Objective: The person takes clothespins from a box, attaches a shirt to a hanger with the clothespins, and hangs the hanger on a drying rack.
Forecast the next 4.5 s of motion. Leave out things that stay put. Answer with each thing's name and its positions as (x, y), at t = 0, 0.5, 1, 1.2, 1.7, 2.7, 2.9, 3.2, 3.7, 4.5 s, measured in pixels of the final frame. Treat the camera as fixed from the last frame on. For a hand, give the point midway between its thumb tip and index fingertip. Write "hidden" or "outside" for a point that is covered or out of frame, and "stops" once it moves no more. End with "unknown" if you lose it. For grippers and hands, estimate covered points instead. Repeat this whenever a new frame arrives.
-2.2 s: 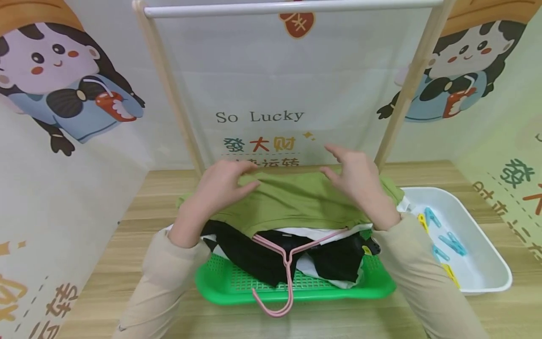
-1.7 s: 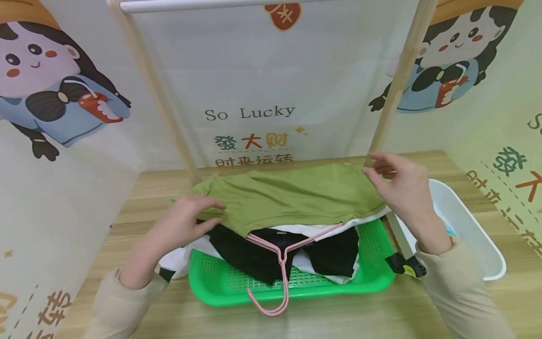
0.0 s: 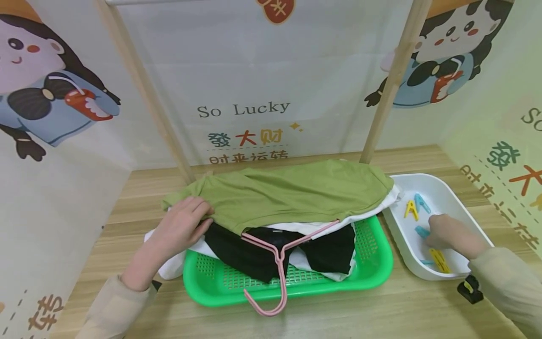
green T-shirt: (279, 193) (280, 191) (285, 185) (285, 185) (285, 184) (320, 171) (323, 168) (250, 191) (338, 168) (245, 186)
pink hanger: (279, 254) (280, 234) (279, 165) (279, 162) (280, 160) (286, 150) (286, 153) (289, 150) (291, 155) (290, 144)
blue clothespin: hidden (431, 225) (441, 205) (442, 199) (405, 181) (227, 184) hidden hidden hidden (216, 179)
left hand: (211, 213) (211, 206) (206, 195) (206, 191) (207, 189) (205, 187) (203, 185) (203, 186) (195, 188) (205, 187)

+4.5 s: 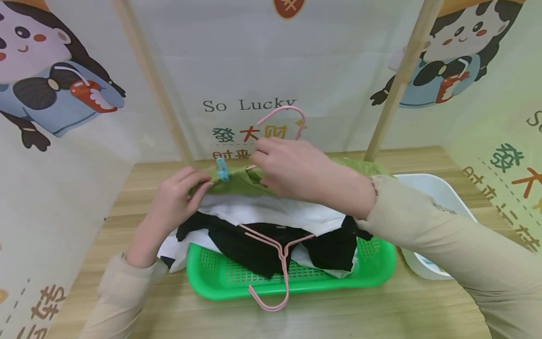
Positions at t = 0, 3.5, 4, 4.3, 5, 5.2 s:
green T-shirt: (250, 182) (291, 183) stops
pink hanger: (296, 140) (286, 156) stops
blue clothespin: hidden hidden (415, 177) (397, 172) (371, 172) (367, 172)

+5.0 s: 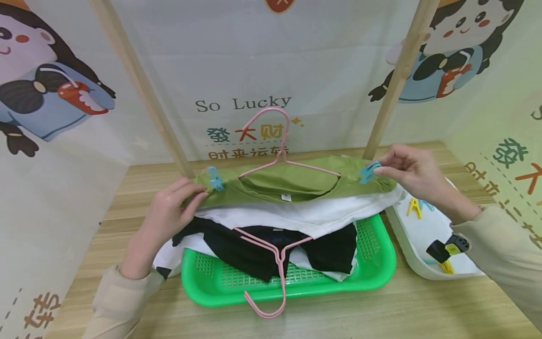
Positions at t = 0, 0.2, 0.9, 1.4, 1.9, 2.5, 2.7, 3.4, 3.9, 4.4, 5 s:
green T-shirt: (287, 184) (287, 183) (286, 184) (286, 183) (290, 169) (295, 143) (300, 137) (307, 141) (308, 144) stops
pink hanger: (281, 156) (281, 157) (280, 157) (280, 156) (285, 124) (290, 39) (299, 25) (312, 38) (310, 46) stops
blue clothespin: (215, 179) (215, 179) (215, 179) (215, 178) (215, 146) (213, 71) (218, 58) (238, 64) (242, 70) (250, 67) (250, 65)
blue clothespin: (369, 172) (365, 173) (358, 176) (359, 175) (376, 150) (394, 94) (406, 86) (409, 99) (405, 103) (403, 106) (399, 109)
left hand: (205, 193) (205, 193) (205, 194) (206, 191) (207, 158) (203, 92) (207, 80) (225, 87) (231, 91) (229, 101) (216, 173)
right hand: (362, 170) (359, 171) (349, 175) (354, 184) (365, 153) (386, 105) (397, 98) (401, 107) (397, 113) (395, 116) (418, 134)

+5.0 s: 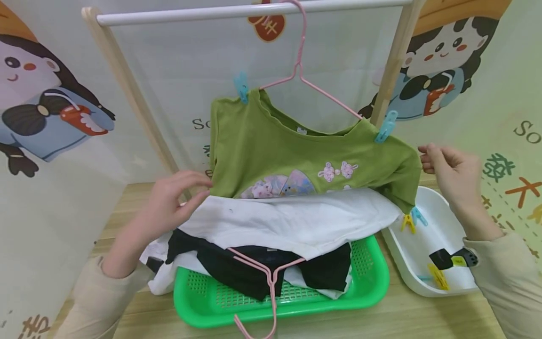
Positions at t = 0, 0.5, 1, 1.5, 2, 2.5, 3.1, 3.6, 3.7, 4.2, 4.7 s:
white T-shirt: (283, 220) (283, 220) (283, 220) (282, 219) (281, 219) (283, 217) (282, 210) (282, 209) (281, 208) (281, 208) (258, 212)
pink hanger: (272, 275) (272, 275) (272, 275) (272, 275) (272, 275) (275, 270) (279, 205) (277, 190) (277, 187) (275, 180) (275, 178)
yellow clothespin: (408, 222) (408, 222) (408, 222) (407, 227) (407, 228) (418, 228) (419, 225) (412, 226) (410, 225) (352, 221) (259, 213)
left hand: (210, 189) (215, 229) (204, 232) (202, 229) (195, 228) (196, 225) (194, 217) (195, 214) stops
right hand: (404, 150) (396, 197) (396, 214) (392, 222) (392, 228) (406, 226) (404, 223) (401, 224) (399, 224) (345, 220) (263, 212)

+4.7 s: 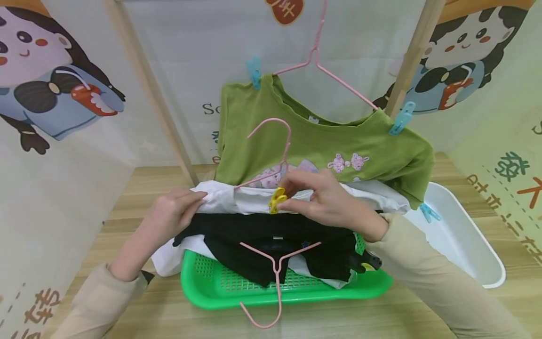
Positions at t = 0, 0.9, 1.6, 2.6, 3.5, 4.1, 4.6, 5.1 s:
white T-shirt: (267, 201) (311, 196) (312, 192) (309, 191) (301, 193) (305, 191) (279, 202) (288, 201)
yellow clothespin: (277, 201) (204, 192) (204, 194) (199, 192) (200, 193) (206, 200) stops
right hand: (272, 201) (203, 191) (203, 191) (196, 193) (197, 190) (224, 188) (277, 197) (329, 201)

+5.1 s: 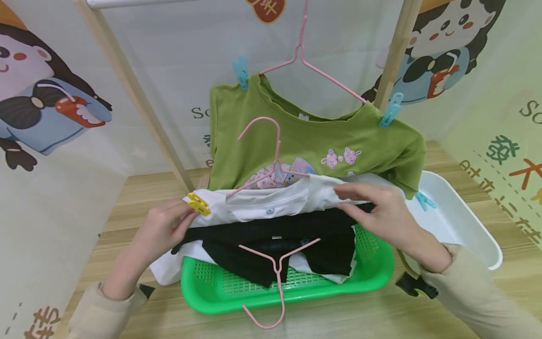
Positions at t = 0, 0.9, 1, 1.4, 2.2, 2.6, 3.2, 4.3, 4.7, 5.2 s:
pink hanger: (277, 168) (277, 169) (276, 170) (276, 168) (276, 169) (276, 169) (275, 171) (276, 173) (277, 180) (278, 181)
yellow clothespin: (439, 260) (439, 260) (443, 259) (446, 256) (438, 212) (416, 198) (362, 179) (337, 176) (339, 179) (341, 181)
right hand: (324, 198) (418, 238) (419, 242) (420, 244) (420, 207) (398, 196) (352, 180) (327, 177) (334, 187) (347, 191)

